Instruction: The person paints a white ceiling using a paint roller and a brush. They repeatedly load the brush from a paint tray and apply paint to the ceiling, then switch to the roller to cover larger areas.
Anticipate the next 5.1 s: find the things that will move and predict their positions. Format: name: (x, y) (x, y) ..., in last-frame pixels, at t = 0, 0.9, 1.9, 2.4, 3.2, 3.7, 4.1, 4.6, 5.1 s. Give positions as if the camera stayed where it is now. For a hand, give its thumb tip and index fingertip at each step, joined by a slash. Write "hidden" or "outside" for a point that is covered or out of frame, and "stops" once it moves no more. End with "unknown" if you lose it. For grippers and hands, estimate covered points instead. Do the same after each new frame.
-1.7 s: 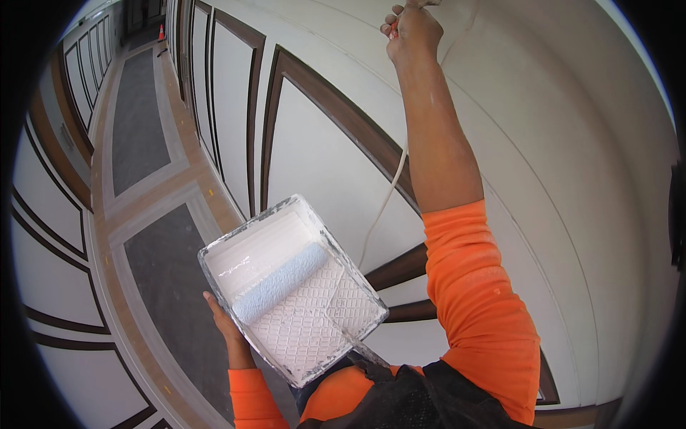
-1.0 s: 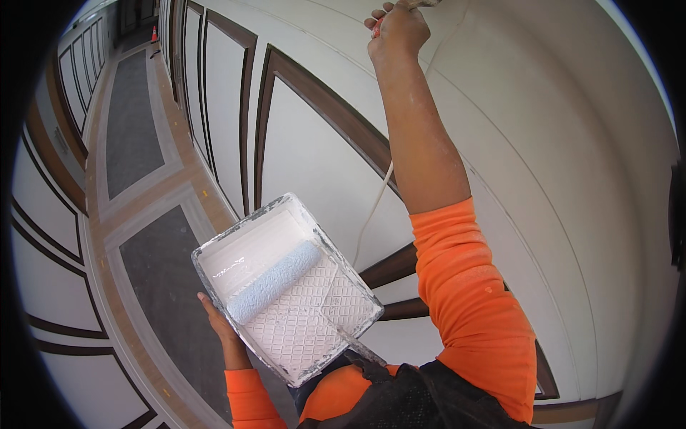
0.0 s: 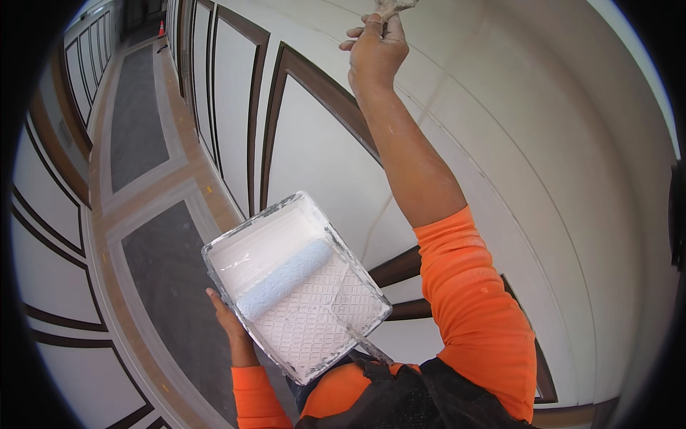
paintbrush with red-tipped handle: (387, 9) (420, 7) (321, 119) (294, 234) (300, 219) (343, 205) (346, 211) (436, 133) (521, 67)
right hand: (376, 10)/(371, 6) outside/(401, 2) (340, 147)/(333, 135) (326, 219)/(304, 220) (325, 206)/(314, 209) (360, 220)/(358, 204) (363, 231)/(349, 233) (452, 157)/(414, 148) (522, 83)/(510, 100)

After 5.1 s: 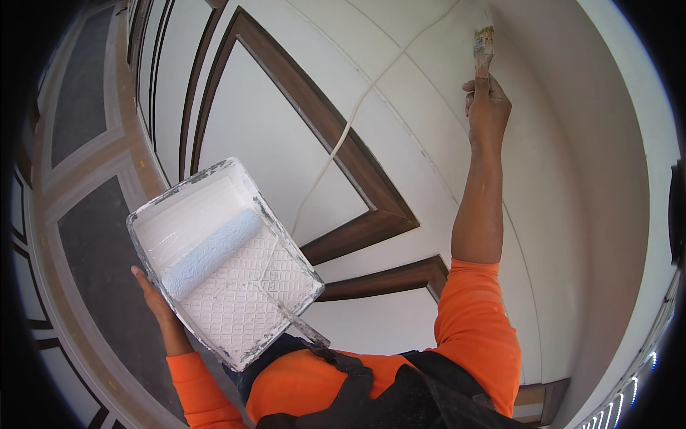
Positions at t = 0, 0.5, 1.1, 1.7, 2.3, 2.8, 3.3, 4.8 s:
paintbrush with red-tipped handle: (483, 56) (486, 37) (485, 67) (489, 39) (498, 48) (547, 137) (546, 211) (555, 248)
right hand: (481, 70)/(465, 84) (484, 55)/(481, 58) (478, 91)/(470, 92) (494, 62)/(486, 65) (491, 73)/(488, 69) (534, 157)/(528, 149) (533, 219)/(522, 216) (539, 247)/(537, 247)

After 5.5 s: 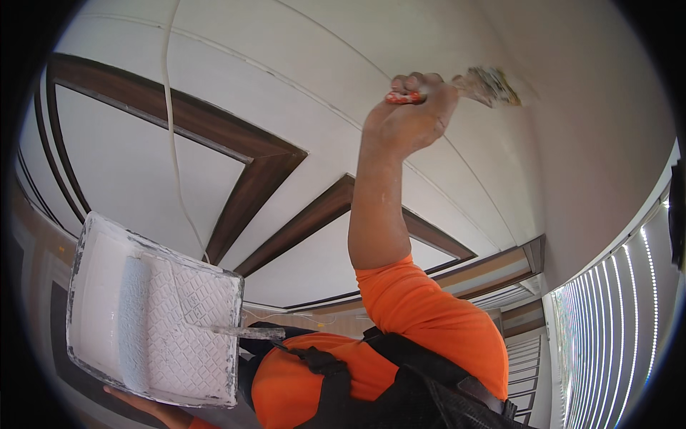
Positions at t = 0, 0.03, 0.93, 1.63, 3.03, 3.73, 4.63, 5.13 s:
paintbrush with red-tipped handle: (477, 87) (485, 96) (474, 53) (122, 245) (199, 353) (208, 368) stops
paint roller: (134, 323) (134, 323) (134, 323) (134, 323) (134, 323) (135, 305) (106, 292) (146, 312)
left hand: (105, 389)/(107, 373) (105, 389)/(107, 373) (106, 388)/(109, 369) (109, 381)/(113, 350) stops
right hand: (460, 87)/(438, 82) (470, 95)/(449, 89) (459, 54)/(434, 57) (165, 255)/(147, 226) (234, 334)/(217, 338) (251, 330)/(224, 305) (196, 319)/(203, 318) (249, 329)/(248, 328)

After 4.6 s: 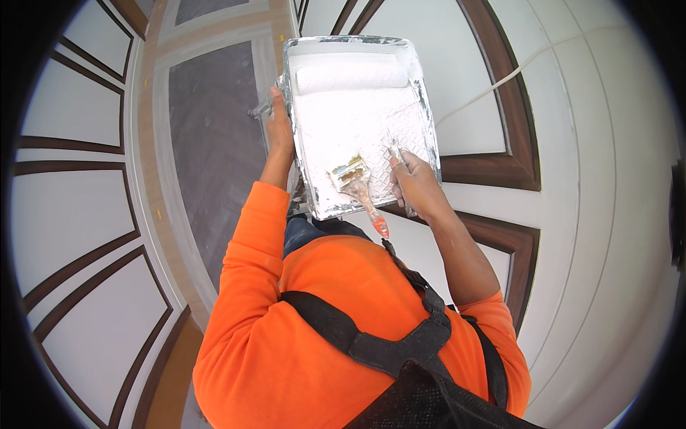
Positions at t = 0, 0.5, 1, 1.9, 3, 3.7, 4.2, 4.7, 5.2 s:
paint roller: (352, 76) (363, 117) (363, 115) (364, 114) (438, 60) outside outside hidden hidden
left hand: (274, 89)/(294, 97) (264, 95)/(290, 102) (267, 93)/(289, 102) (258, 97)/(290, 100) (257, 101)/(282, 101) (253, 101)/(291, 102) (267, 95)/(294, 101) (277, 101)/(293, 100) (282, 96)/(301, 91)
right hand: (391, 161)/(390, 168) (410, 208)/(403, 209) (413, 204)/(405, 203) (413, 205)/(405, 198) (430, 190)/(424, 173) (491, 80)/(491, 72) outside (545, 31)/(534, 22) (578, 144)/(568, 113)

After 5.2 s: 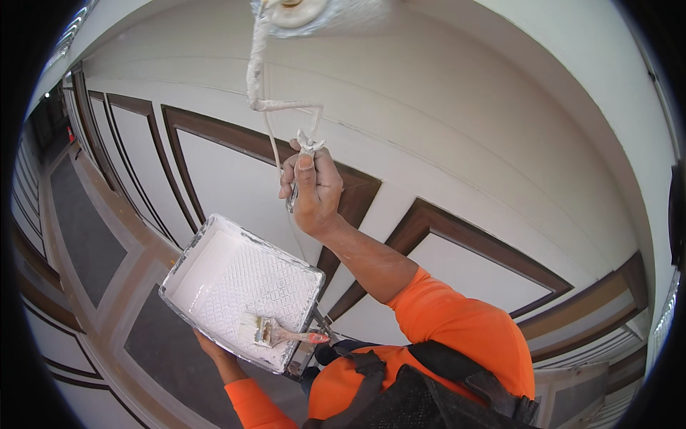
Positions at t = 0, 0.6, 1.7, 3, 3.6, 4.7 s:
paint roller: (316, 15) (591, 146) outside (174, 79) (195, 83) (603, 162)
left hand: (194, 322)/(201, 307) (195, 320)/(202, 307) (199, 323)/(212, 314) (200, 325)/(215, 316) (198, 324)/(211, 316) (196, 324)/(204, 313)
right hand: (305, 162)/(290, 149) (446, 193)/(425, 161) (266, 135)/(255, 130) (171, 131)/(173, 129) (193, 136)/(193, 130) (463, 188)/(438, 150)

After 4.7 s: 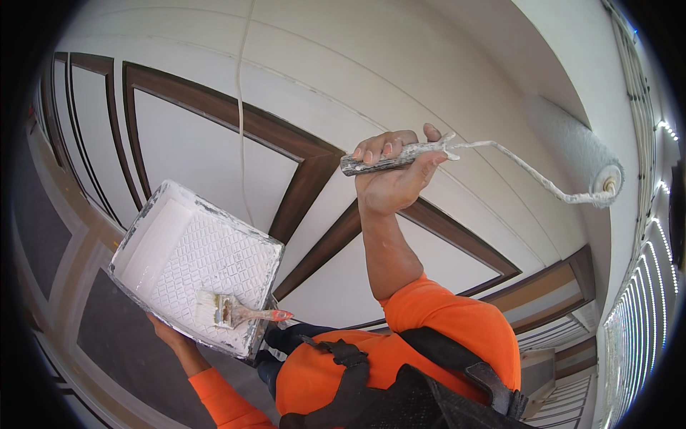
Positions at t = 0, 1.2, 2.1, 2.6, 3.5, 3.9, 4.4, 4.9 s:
paint roller: (577, 152) (169, 21) (166, 20) (182, 19) (256, 3) (490, 33) (565, 147) (516, 64)
right hand: (451, 159)/(426, 123) (165, 42)/(159, 62) (162, 40)/(161, 56) (176, 40)/(175, 47) (256, 66)/(242, 65) (359, 108)/(341, 90) (458, 153)/(435, 124) (396, 125)/(373, 107)

